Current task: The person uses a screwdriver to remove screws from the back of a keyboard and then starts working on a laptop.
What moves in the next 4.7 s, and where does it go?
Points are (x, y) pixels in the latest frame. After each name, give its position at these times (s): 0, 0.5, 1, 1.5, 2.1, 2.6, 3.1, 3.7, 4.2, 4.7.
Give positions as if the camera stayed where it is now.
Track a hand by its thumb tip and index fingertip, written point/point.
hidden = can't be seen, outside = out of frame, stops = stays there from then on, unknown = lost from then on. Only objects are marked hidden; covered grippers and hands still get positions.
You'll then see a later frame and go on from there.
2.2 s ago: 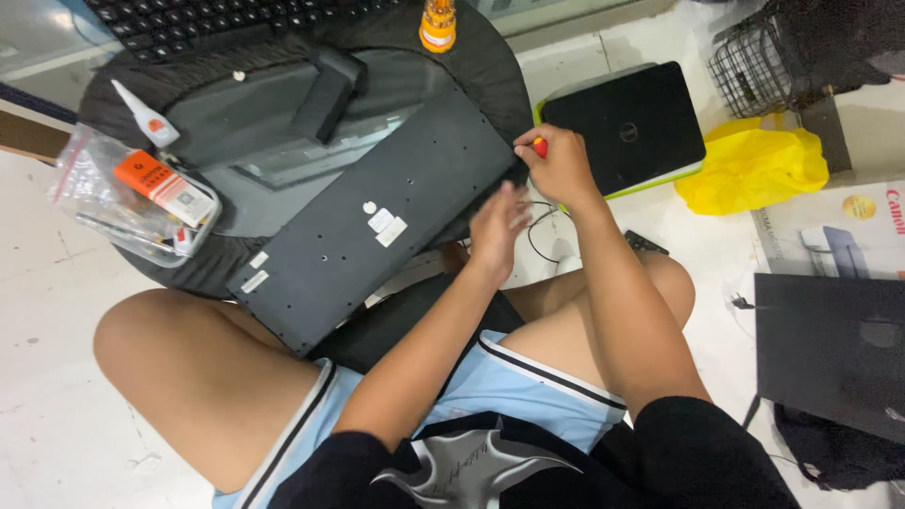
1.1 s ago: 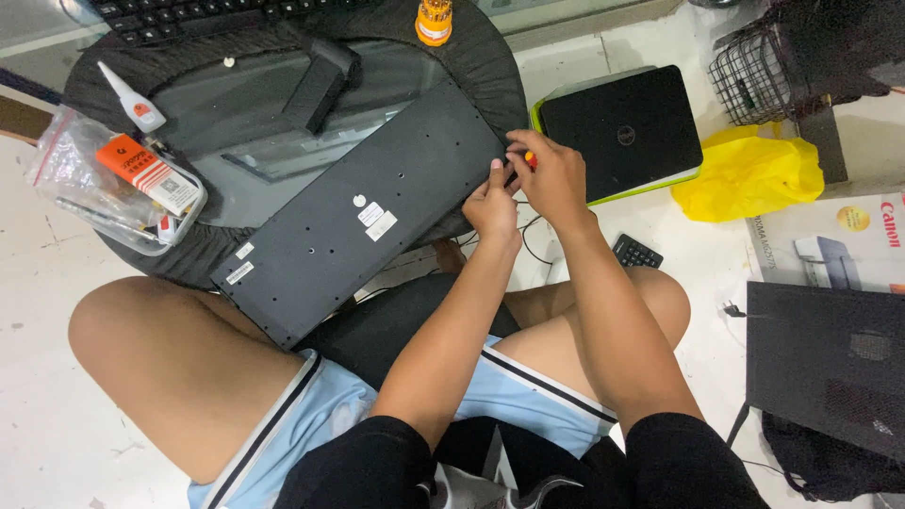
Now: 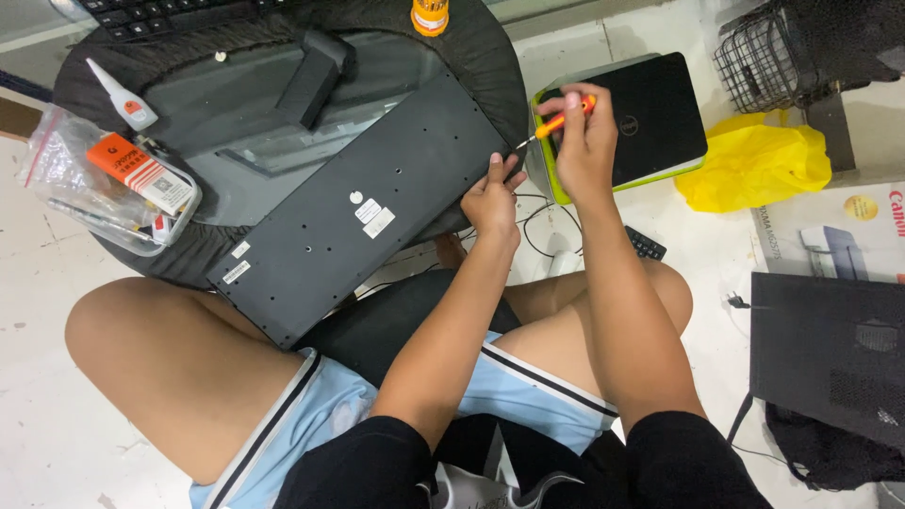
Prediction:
red and yellow screwdriver: (557, 122) (539, 108) (538, 108) (539, 109) (543, 110) (544, 109) (544, 110) (536, 116) (536, 133) (532, 137)
left hand: (497, 155)/(512, 162) (497, 155)/(511, 161) (496, 156)/(510, 161) (497, 154)/(511, 160) (502, 152)/(512, 160) (508, 150)/(512, 154) (506, 151)/(512, 155) (505, 151)/(513, 157) (510, 165)/(515, 167) (500, 149)/(502, 130)
right hand: (573, 97)/(563, 93) (526, 113)/(549, 80) (528, 115)/(545, 82) (530, 115)/(546, 82) (532, 114)/(551, 82) (535, 114)/(556, 78) (534, 115)/(555, 79) (531, 123)/(540, 84) (519, 143)/(517, 132) (514, 144)/(514, 136)

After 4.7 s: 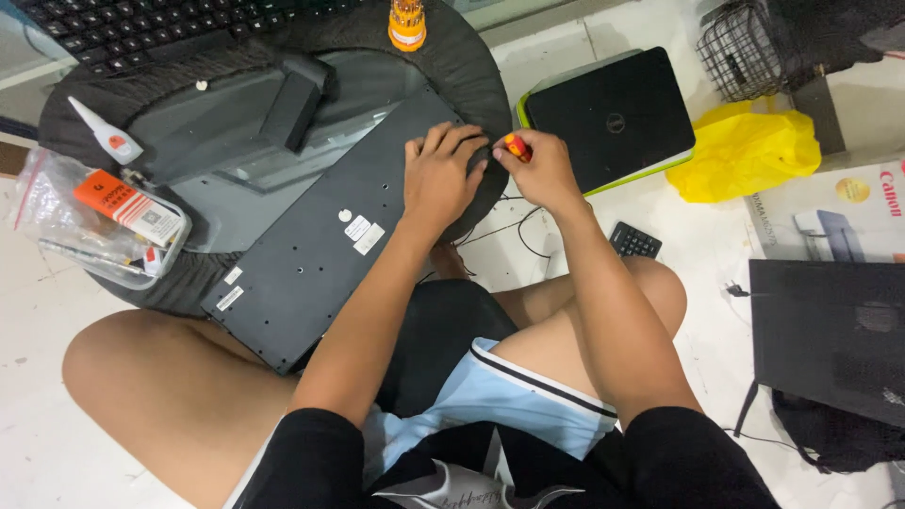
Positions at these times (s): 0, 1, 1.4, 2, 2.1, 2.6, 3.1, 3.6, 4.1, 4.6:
red and yellow screwdriver: (515, 146) (503, 152) (500, 154) (533, 129) (532, 129) (518, 136) (514, 137) (511, 138) (506, 140) (502, 139)
right hand: (497, 154)/(497, 146) (488, 159)/(496, 150) (489, 162)/(496, 153) (523, 133)/(527, 115) (525, 132)/(532, 110) (514, 143)/(525, 114) (509, 145)/(517, 118) (506, 143)/(508, 111) (497, 137)/(505, 122) (495, 133)/(506, 123)

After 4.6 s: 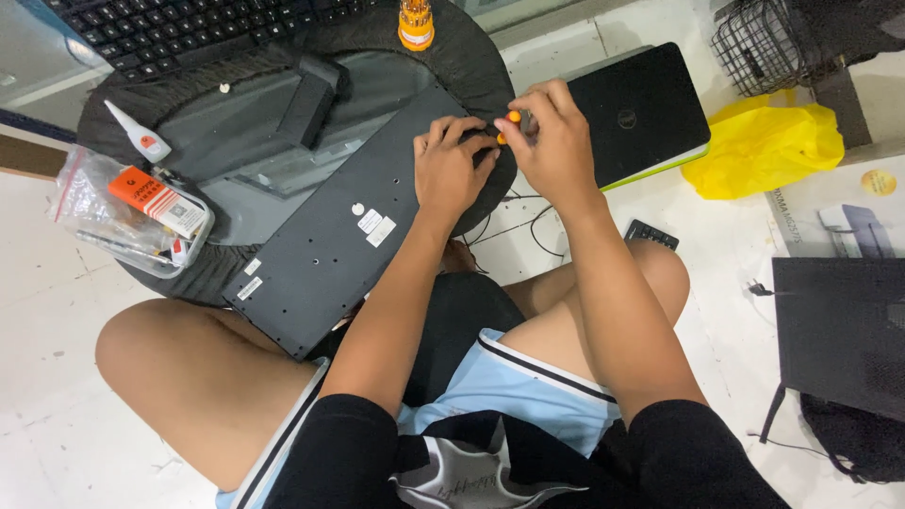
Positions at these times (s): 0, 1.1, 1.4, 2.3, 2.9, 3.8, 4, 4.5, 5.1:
red and yellow screwdriver: (508, 126) (515, 134) (518, 128) (515, 143) (510, 131) (510, 137) (512, 136) (512, 134) (511, 128)
right hand: (501, 120)/(512, 110) (517, 130)/(522, 120) (507, 123)/(515, 113) (530, 143)/(509, 137) (495, 128)/(526, 129) (509, 129)/(505, 124) (514, 130)/(511, 121) (515, 130)/(507, 119) (515, 126)/(508, 113)

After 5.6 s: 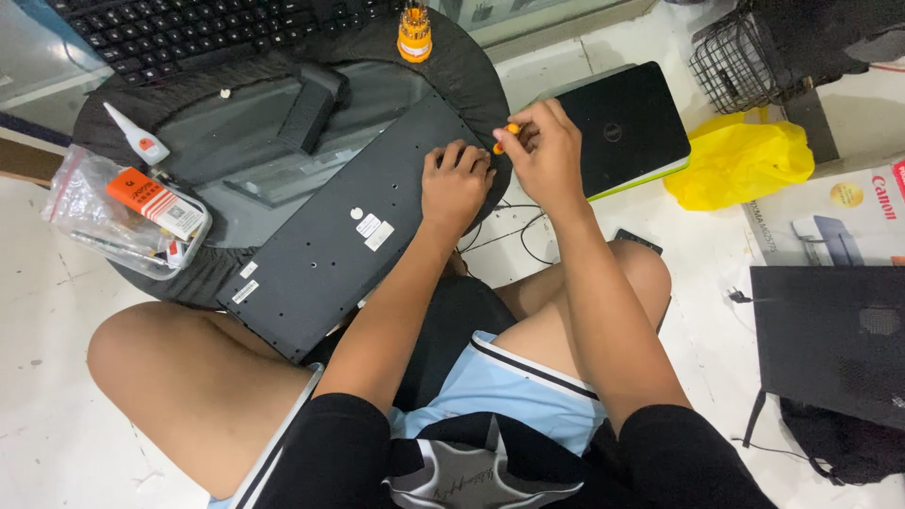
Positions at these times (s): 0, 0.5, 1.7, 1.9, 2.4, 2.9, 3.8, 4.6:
left hand: (490, 169)/(486, 159) (493, 170)/(455, 113) (496, 166)/(456, 114) (498, 170)/(456, 115) (497, 173)/(456, 115) (499, 164)/(456, 112) (483, 161)/(482, 132) (484, 160)/(480, 133)

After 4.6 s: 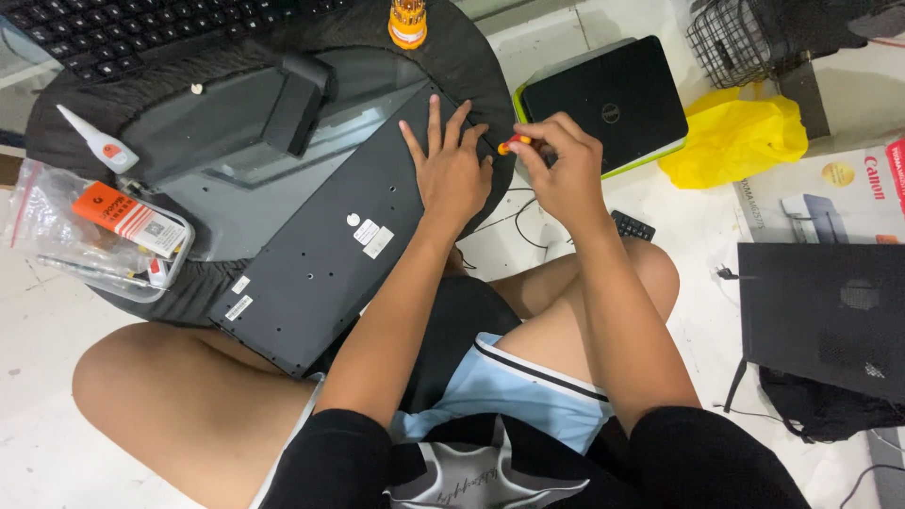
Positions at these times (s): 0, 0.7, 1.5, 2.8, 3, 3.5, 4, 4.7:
red and yellow screwdriver: (513, 144) (518, 145) (522, 148) (514, 150) (514, 147) (549, 126) (547, 96) (447, 64)
left hand: (489, 158)/(483, 129) (489, 159)/(482, 130) (487, 160)/(482, 129) (487, 160)/(477, 128) (487, 161)/(478, 128) (500, 176)/(478, 131) (487, 176)/(494, 149) (366, 196)/(358, 187)
right hand: (513, 142)/(513, 127) (520, 144)/(517, 129) (521, 143)/(519, 130) (512, 150)/(510, 129) (507, 143)/(516, 135) (575, 105)/(577, 116) (587, 74)/(584, 93) (480, 25)/(484, 44)

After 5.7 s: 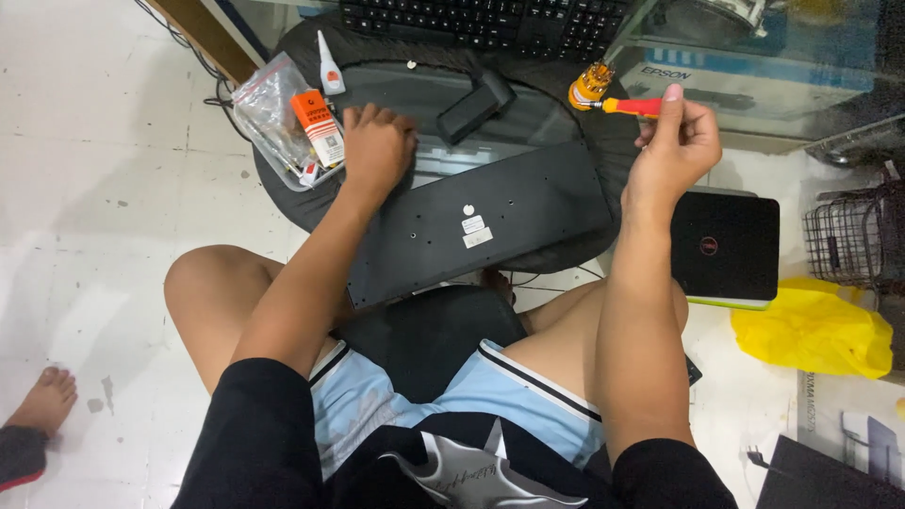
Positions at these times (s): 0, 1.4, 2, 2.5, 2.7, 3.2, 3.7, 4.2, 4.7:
black keyboard with white stickers on its back: (474, 226) (474, 226) (474, 226) (484, 233) (485, 241) (496, 242) (524, 244) (505, 232) (509, 248)
red and yellow screwdriver: (631, 106) (635, 115) (653, 149) (644, 202) hidden hidden hidden hidden hidden
left hand: (409, 134)/(408, 129) (333, 84)/(336, 96) (479, 193)/(445, 142) (462, 266)/(476, 198) (465, 252)/(466, 210) (471, 234)/(468, 204) (474, 231)/(491, 212) (472, 197)/(476, 183) (484, 182)/(481, 180)
right hand: (678, 92)/(662, 114) (675, 96)/(670, 114) (695, 122)/(685, 140) (630, 185)/(630, 190) (647, 196)/(624, 214) (650, 198)/(625, 209) (706, 192)/(674, 217) (650, 169)/(657, 217) (627, 182)/(646, 221)

